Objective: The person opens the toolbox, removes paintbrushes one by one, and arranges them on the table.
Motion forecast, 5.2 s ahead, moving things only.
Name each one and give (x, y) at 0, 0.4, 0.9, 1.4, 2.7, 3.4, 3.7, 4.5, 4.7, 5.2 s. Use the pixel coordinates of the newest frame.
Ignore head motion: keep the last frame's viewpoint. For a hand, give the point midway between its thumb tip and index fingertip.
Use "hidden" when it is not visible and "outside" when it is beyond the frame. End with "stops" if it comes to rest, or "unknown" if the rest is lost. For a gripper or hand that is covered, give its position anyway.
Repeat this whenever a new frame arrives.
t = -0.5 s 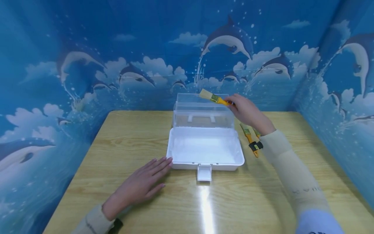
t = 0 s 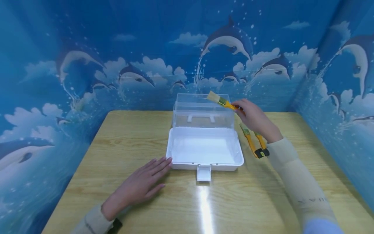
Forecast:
wide paintbrush with orange handle: (226, 104) (230, 106) (239, 111) (245, 115) (255, 122) (263, 125) (267, 126) (275, 128) (278, 130) (281, 134)
right hand: (233, 109) (236, 110) (244, 115) (249, 120) (258, 128) (267, 130) (270, 131) (278, 135) (281, 136) (285, 139)

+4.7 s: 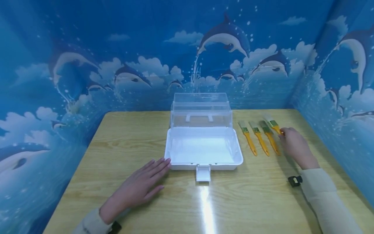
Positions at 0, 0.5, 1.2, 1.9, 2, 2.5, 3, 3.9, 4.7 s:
wide paintbrush with orange handle: (276, 128) (280, 131) (281, 134) stops
right hand: (280, 134) (283, 136) (285, 138) (284, 140) (284, 140) (284, 140) (284, 141) (282, 143) (274, 135)

